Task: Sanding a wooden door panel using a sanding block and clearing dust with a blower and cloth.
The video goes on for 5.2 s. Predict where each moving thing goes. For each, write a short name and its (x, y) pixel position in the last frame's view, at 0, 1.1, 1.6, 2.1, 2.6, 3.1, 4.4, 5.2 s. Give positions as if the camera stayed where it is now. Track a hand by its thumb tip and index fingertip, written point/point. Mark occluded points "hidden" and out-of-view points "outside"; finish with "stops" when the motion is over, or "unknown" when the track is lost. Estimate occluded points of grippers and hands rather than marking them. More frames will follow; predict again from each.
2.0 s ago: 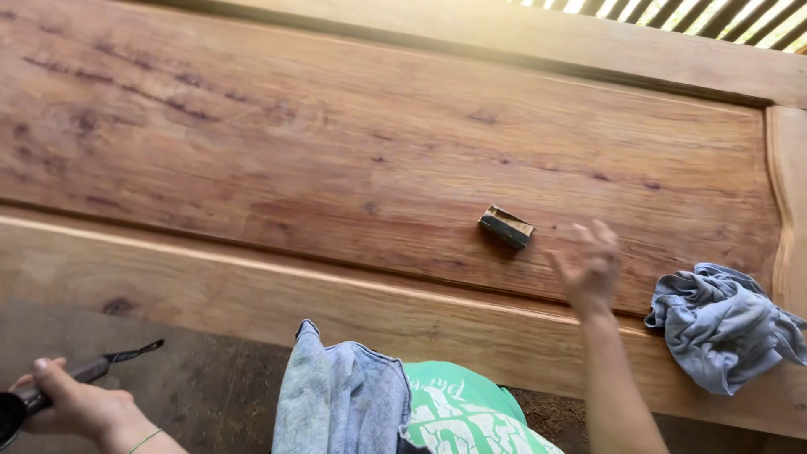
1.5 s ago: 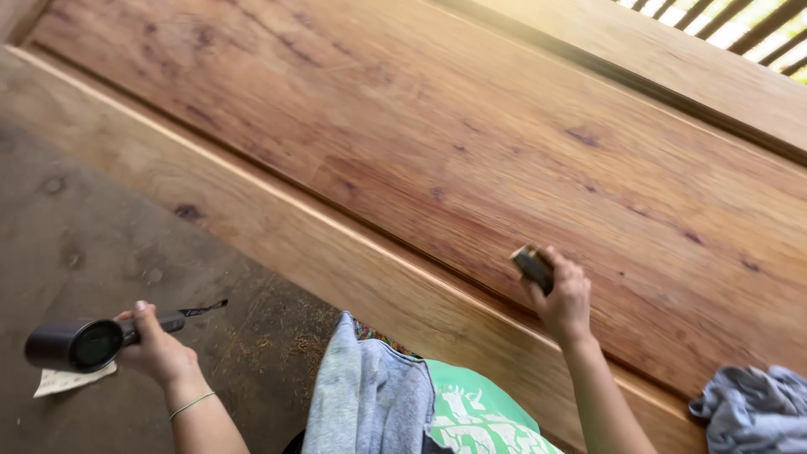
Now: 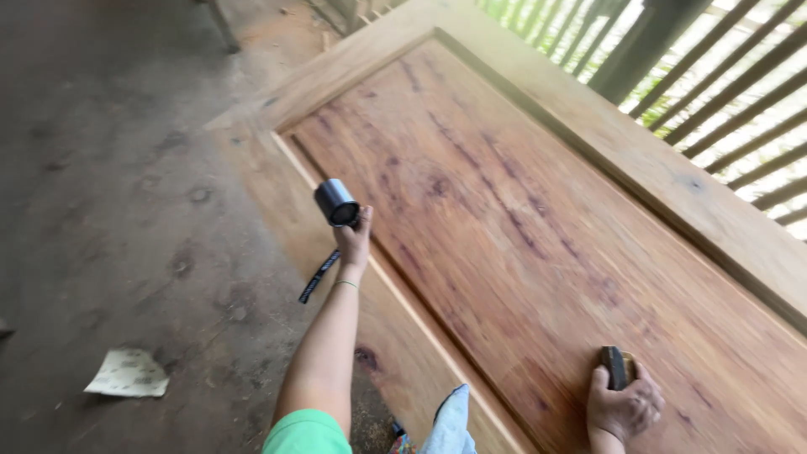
small black sanding block: (617, 367) (616, 391) (615, 387) (616, 380) (639, 453) (504, 250) (638, 337) (538, 287)
handheld air blower with strap: (340, 207) (374, 165) (382, 160) stops
left hand: (369, 211)/(366, 212) (402, 176)/(384, 171) (401, 194)/(365, 177) (418, 265)/(390, 252) (446, 252)/(409, 245) (447, 254)/(409, 246) (442, 249)/(409, 238) (440, 248)/(407, 236)
right hand: (606, 372)/(637, 368) (604, 385)/(642, 384) (603, 381)/(642, 379) (607, 373)/(642, 377) (619, 448)/(659, 445) (492, 250)/(521, 241) (631, 337)/(651, 338) (537, 289)/(559, 269)

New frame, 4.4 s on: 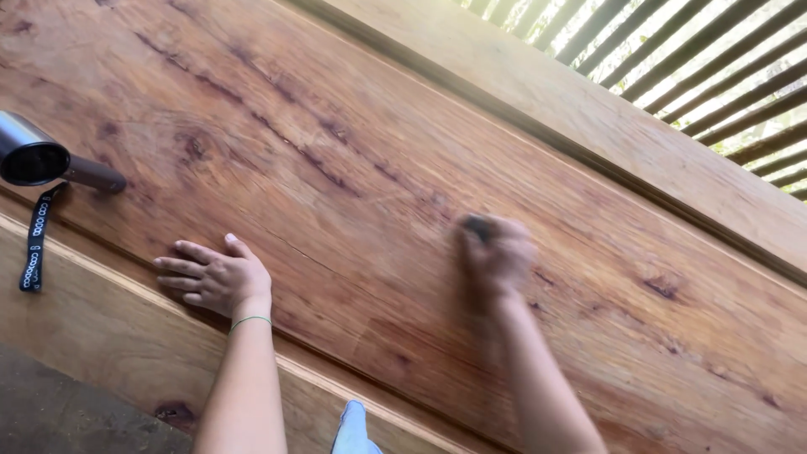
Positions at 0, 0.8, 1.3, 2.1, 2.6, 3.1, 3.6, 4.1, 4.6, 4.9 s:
small black sanding block: (477, 228) (367, 224) (457, 382) (698, 420) (401, 234) (666, 298) stops
right hand: (467, 236)/(483, 230) (359, 235)/(372, 204) (449, 386)/(454, 357) (672, 396)/(703, 404) (396, 234)/(419, 211) (650, 283)/(682, 297) (659, 288)/(690, 304) stops

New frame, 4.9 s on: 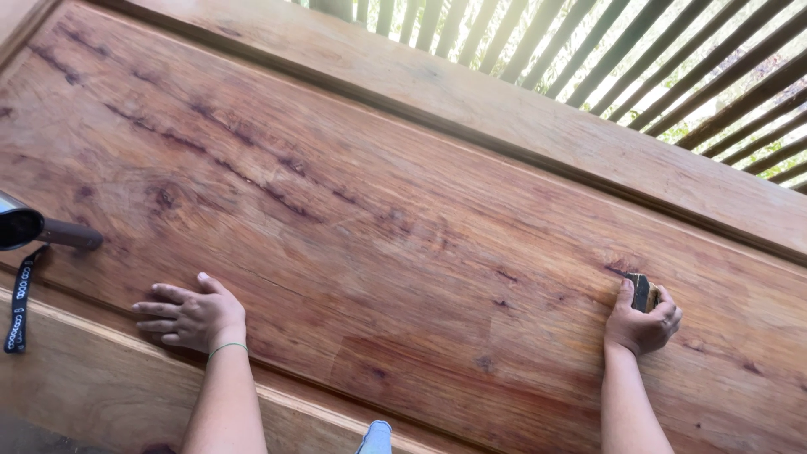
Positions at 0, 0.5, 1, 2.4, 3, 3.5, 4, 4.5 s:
small black sanding block: (639, 291) (637, 290) (638, 291) (638, 290) (632, 286) (548, 314) outside outside
left hand: (199, 274)/(149, 288) (200, 274)/(150, 287) (200, 273)/(151, 286) (197, 273)/(147, 286) (198, 275)/(148, 288) (198, 269)/(152, 281) (299, 345)/(258, 324) outside/(322, 412)
right hand: (627, 279)/(658, 289) (625, 278)/(656, 288) (626, 280)/(657, 291) (625, 278)/(655, 289) (620, 274)/(649, 285) (536, 314)/(561, 309) outside/(464, 443) outside

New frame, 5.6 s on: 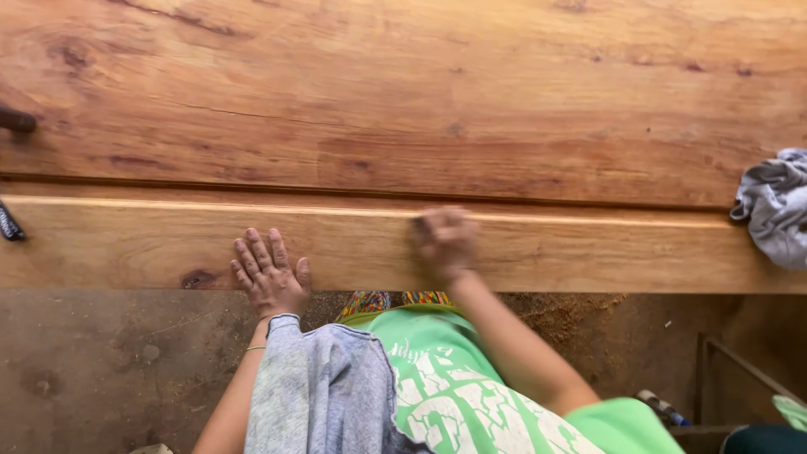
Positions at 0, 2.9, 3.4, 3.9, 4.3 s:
small black sanding block: (424, 228) (646, 250) (373, 157) (653, 119) (345, 129)
right hand: (420, 221)/(424, 222) (631, 241)/(661, 242) (376, 165)/(385, 143) (627, 109)/(651, 116) (342, 146)/(345, 107)

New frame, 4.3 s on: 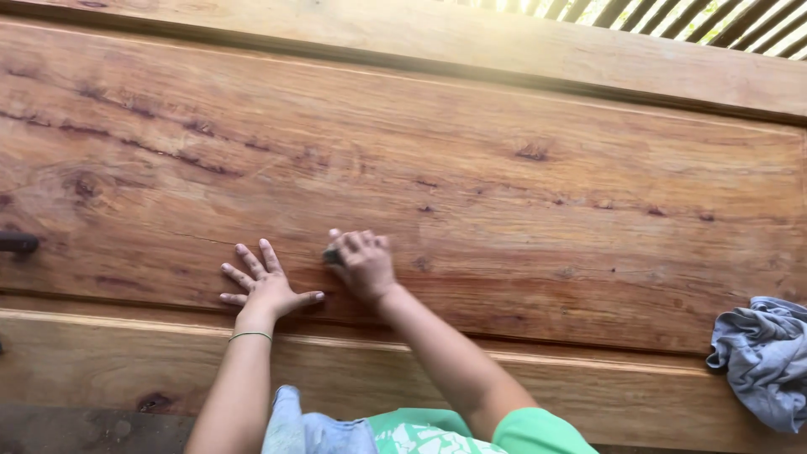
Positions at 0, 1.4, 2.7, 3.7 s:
small black sanding block: (334, 255) (348, 186) (555, 301) (429, 307)
left hand: (320, 296)/(262, 242) (331, 298)/(268, 248) (384, 307)/(371, 263) (410, 336)/(416, 283)
right hand: (331, 269)/(335, 237) (364, 184)/(369, 163) (546, 311)/(564, 292) (417, 320)/(445, 279)

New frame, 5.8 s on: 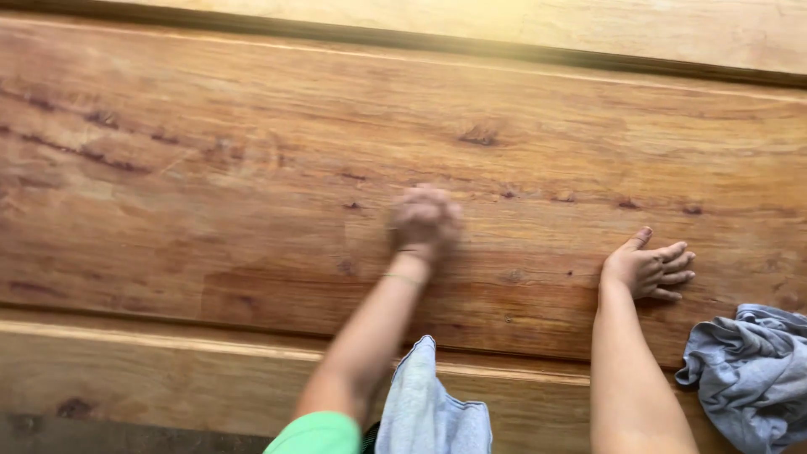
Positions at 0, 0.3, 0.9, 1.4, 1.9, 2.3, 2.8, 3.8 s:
small black sanding block: hidden hidden hidden (371, 172) (379, 178) (343, 184) hidden hidden
left hand: (417, 202)/(410, 213) (366, 175)/(356, 192) (404, 155)/(402, 173) (420, 154)/(413, 167) (428, 162)/(423, 172) (387, 156)/(386, 167) (354, 145)/(355, 164) (273, 101)/(270, 118)

